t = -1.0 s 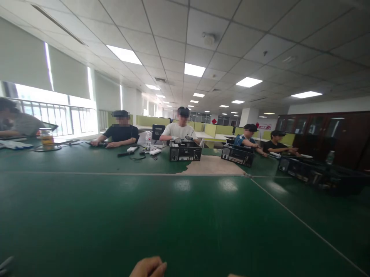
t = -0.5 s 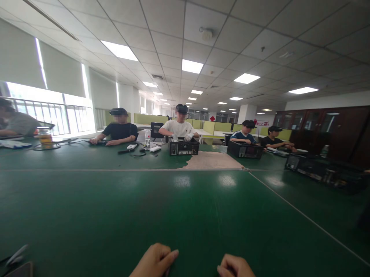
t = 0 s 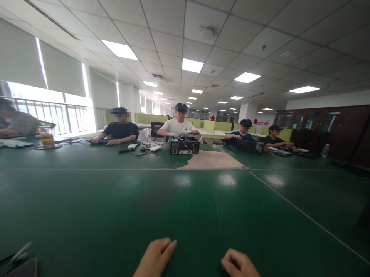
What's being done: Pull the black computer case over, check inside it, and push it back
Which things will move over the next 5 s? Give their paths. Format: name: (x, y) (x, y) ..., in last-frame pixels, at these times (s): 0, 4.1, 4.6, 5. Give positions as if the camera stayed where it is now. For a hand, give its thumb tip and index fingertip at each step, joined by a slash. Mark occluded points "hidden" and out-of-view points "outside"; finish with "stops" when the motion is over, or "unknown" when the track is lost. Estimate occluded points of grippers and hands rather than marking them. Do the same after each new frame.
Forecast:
left hand: (178, 240)/(169, 260) (187, 249)/(177, 262) (186, 260)/(173, 270) (185, 259)/(174, 271)

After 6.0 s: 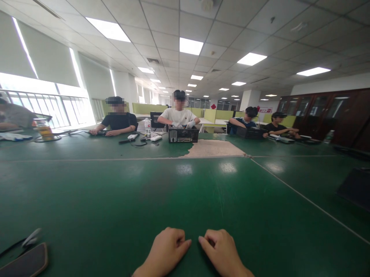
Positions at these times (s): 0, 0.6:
right hand: (202, 237)/(207, 251) (224, 228)/(239, 246)

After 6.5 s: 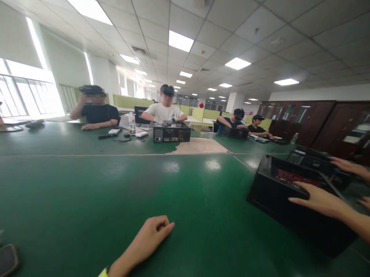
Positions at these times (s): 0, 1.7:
left hand: (176, 223)/(165, 235) (195, 218)/(192, 206)

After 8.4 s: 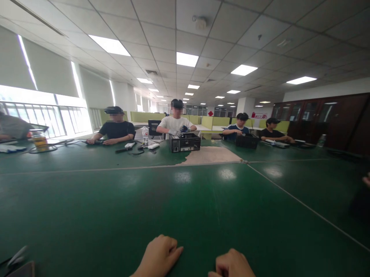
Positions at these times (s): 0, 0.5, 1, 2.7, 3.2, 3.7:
black open computer case: (361, 202) (361, 202) hidden (345, 189) stops
left hand: (182, 246)/(170, 259) (183, 244)/(174, 256) (184, 241)/(173, 254) (188, 249)/(180, 261) stops

